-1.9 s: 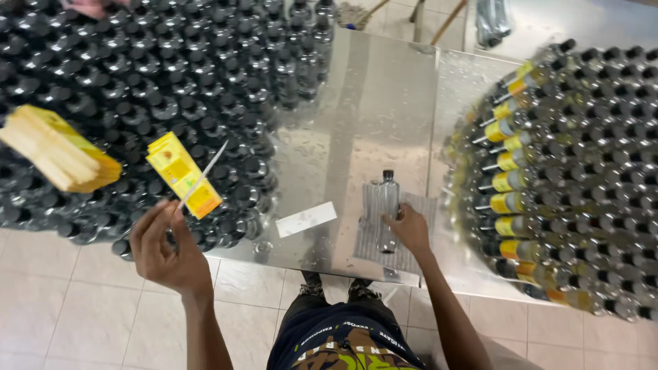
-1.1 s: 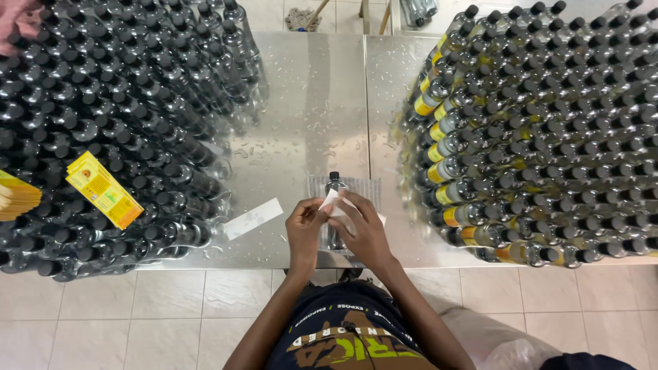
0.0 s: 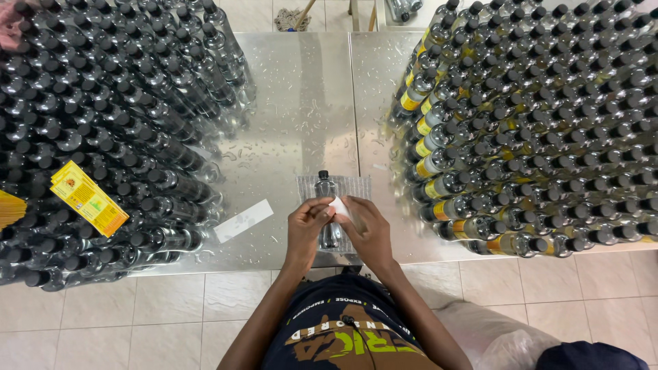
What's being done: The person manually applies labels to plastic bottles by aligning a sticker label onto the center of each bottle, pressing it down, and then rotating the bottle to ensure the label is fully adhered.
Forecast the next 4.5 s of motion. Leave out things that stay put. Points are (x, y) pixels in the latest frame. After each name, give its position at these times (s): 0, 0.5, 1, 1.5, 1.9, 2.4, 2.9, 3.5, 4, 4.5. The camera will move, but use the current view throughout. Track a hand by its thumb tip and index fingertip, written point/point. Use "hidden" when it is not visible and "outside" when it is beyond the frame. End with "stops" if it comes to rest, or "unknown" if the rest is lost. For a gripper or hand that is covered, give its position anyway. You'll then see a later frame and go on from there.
yellow sticker label: (342, 211) (339, 218) (345, 221) (346, 223) (344, 235) (341, 225) (349, 219) (341, 226) (333, 227) (374, 202)
white label backing strip: hidden hidden hidden (314, 201) (346, 239) (321, 244) (333, 223) (321, 222) (311, 222) (241, 211)
left hand: (332, 213)/(332, 204) (330, 215)/(333, 214) (338, 221)/(342, 223) (292, 206)/(293, 206) (335, 217)/(336, 210) (337, 220)/(339, 211) (311, 221)/(328, 212) (340, 227)/(344, 220) (292, 211)/(305, 211) (217, 220)/(208, 214)
right hand: (339, 222)/(345, 204) (334, 228)/(334, 214) (353, 223)/(348, 219) (365, 248)/(365, 249) (358, 218)/(358, 204) (353, 224)/(349, 221) (364, 220)/(360, 219) (347, 231)/(344, 225) (350, 222)/(347, 221) (392, 202)/(389, 200)

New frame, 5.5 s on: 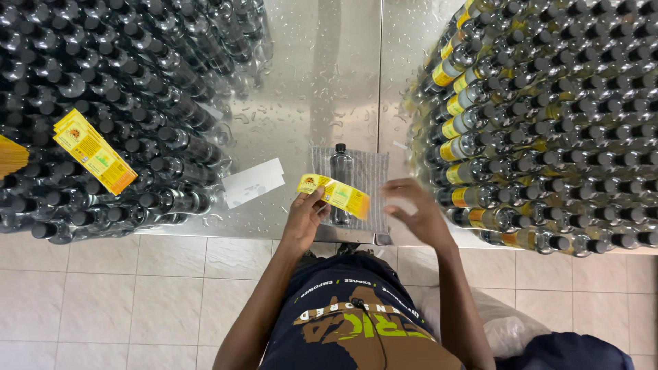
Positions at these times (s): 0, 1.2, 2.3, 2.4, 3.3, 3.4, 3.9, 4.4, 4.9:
clear plastic bottle with black cap: (340, 184) (340, 184) (340, 184) (340, 184) (340, 184) (340, 184) (344, 185) (332, 195) (338, 216)
yellow sticker label: (334, 194) (345, 190) (344, 189) (344, 189) (345, 188) (345, 189) (343, 189) (340, 194) (353, 205)
left hand: (323, 194)/(324, 194) (341, 188)/(333, 194) (343, 187)/(333, 192) (343, 187)/(333, 192) (344, 184)/(335, 189) (344, 184)/(333, 189) (341, 214)/(327, 197) (296, 174)/(312, 170) (319, 160)/(332, 162)
right hand: (386, 212)/(386, 200) (347, 191)/(354, 195) (340, 189)/(352, 190) (340, 189)/(351, 190) (342, 187)/(351, 190) (343, 189)/(353, 189) (335, 211)/(362, 196) (347, 233)/(353, 207) (378, 200)/(393, 170)

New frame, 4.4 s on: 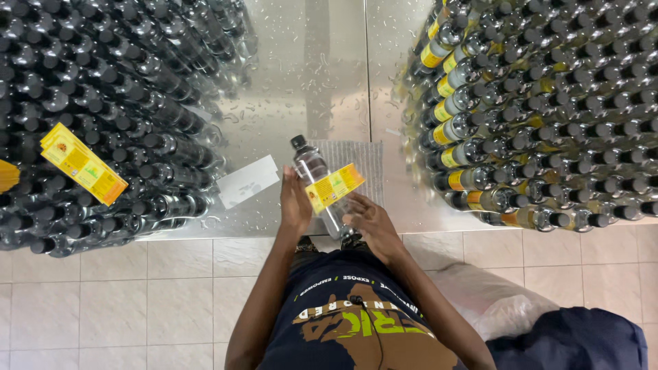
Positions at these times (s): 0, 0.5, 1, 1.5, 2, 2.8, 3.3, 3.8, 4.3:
clear plastic bottle with black cap: (323, 189) (329, 207) (342, 208) (342, 180) (338, 182) (335, 190) (332, 182) (334, 175) (343, 168)
yellow sticker label: (334, 187) (346, 198) (348, 204) (348, 197) (349, 191) (327, 199) (339, 191) (338, 187) (347, 174)
left hand: (288, 170)/(304, 164) (308, 154)/(322, 155) (332, 153)/(338, 157) (339, 146)/(339, 149) (309, 141)/(312, 146) (333, 147)/(348, 152) (314, 156)/(332, 154) (307, 153)/(342, 154) (341, 169)/(330, 153)
right hand: (342, 226)/(348, 199) (370, 191)/(385, 159) (348, 182)/(363, 141) (334, 185)/(359, 137) (361, 203)/(370, 170) (372, 227)/(336, 234) (333, 232)/(349, 196) (334, 223)/(360, 184) (346, 213)/(351, 188)

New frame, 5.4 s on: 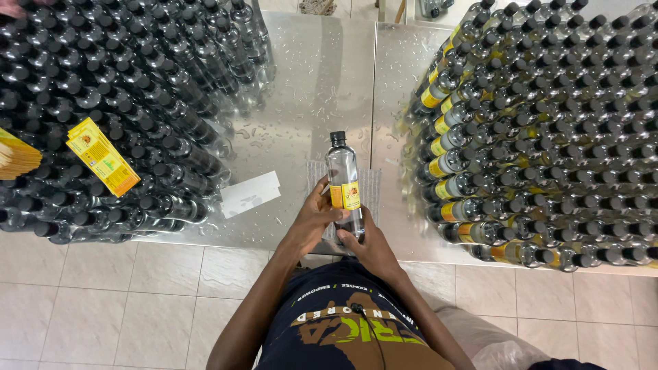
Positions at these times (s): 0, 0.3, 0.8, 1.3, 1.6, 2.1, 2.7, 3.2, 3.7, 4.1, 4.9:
clear plastic bottle with black cap: (345, 187) (343, 191) (357, 201) (405, 136) (434, 111) stops
yellow sticker label: (345, 196) (345, 199) (347, 211) (401, 139) (429, 115) (432, 109) stops
clear plastic bottle with black cap: hidden hidden hidden hidden hidden hidden (248, 43) (248, 52) (348, 186) (341, 202) (341, 199)
yellow sticker label: (104, 157) (104, 157) (104, 157) (104, 157) (104, 157) (104, 157) (104, 157) (96, 157) (106, 158) (222, 162) (345, 189)
left hand: (349, 222)/(337, 180) (343, 198)/(339, 183) (365, 227)/(351, 197) (350, 216)/(325, 178) (273, 250)/(250, 229) (270, 237)/(262, 220) (214, 260)/(224, 255) (151, 205)/(135, 188) (122, 195)/(121, 189) (208, 188)/(194, 180) (330, 200)/(330, 193)
right hand: (338, 233)/(355, 208) (336, 235)/(356, 210) (374, 200)/(382, 180) (414, 137)/(419, 124) (443, 105)/(449, 95) (452, 97)/(459, 84) (250, 81)/(255, 46) (236, 67)/(255, 51) (337, 197)/(359, 200) (333, 210)/(356, 206) (338, 210)/(341, 188)

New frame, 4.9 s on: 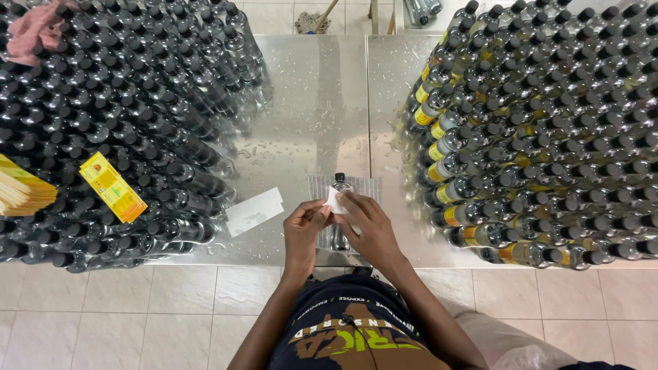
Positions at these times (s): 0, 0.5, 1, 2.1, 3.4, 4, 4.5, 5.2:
yellow sticker label: (339, 203) (335, 208) (347, 207) (344, 214) (365, 193) (333, 210) (336, 214) (341, 212)
white label backing strip: hidden hidden (308, 195) (337, 219) (253, 212) stops
left hand: (328, 214)/(328, 207) (331, 212)/(334, 211) (288, 203)/(286, 200) (307, 222)/(322, 214) (232, 213)/(222, 207) (326, 212)/(333, 213) (324, 216)/(324, 220) (330, 217)/(330, 220)
right hand: (335, 224)/(336, 202) (342, 217)/(342, 207) (367, 223)/(364, 229) (366, 210)/(363, 208) (385, 199)/(381, 195) (352, 240)/(342, 239) (391, 211)/(396, 204) (357, 239)/(364, 225)

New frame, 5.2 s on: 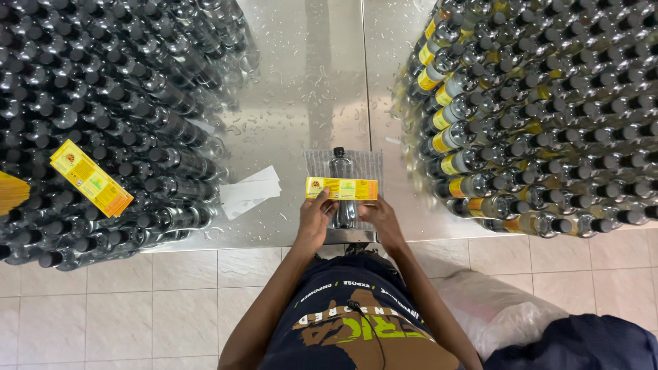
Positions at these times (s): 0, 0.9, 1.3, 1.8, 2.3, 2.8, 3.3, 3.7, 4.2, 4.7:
clear plastic bottle with black cap: (342, 188) (342, 188) (342, 188) (342, 188) (342, 188) (342, 188) (342, 188) (345, 190) (325, 209) (347, 219)
yellow sticker label: (341, 189) (347, 192) (345, 193) (345, 193) (345, 193) (345, 192) (344, 193) (350, 193) (335, 207) (361, 218)
left hand: (329, 194)/(329, 197) (343, 191)/(334, 196) (343, 190)/(335, 195) (344, 190)/(334, 195) (344, 189)/(334, 195) (344, 189)/(333, 195) (344, 194)/(331, 194) (346, 217)/(327, 196) (288, 168)/(309, 151) (333, 162)/(341, 166)
right hand: (358, 216)/(365, 200) (343, 196)/(354, 199) (343, 194)/(353, 200) (343, 193)/(353, 198) (343, 193)/(353, 198) (342, 193)/(353, 198) (342, 197)/(354, 196) (337, 215)/(365, 197) (345, 249)/(365, 204) (358, 194)/(367, 150)

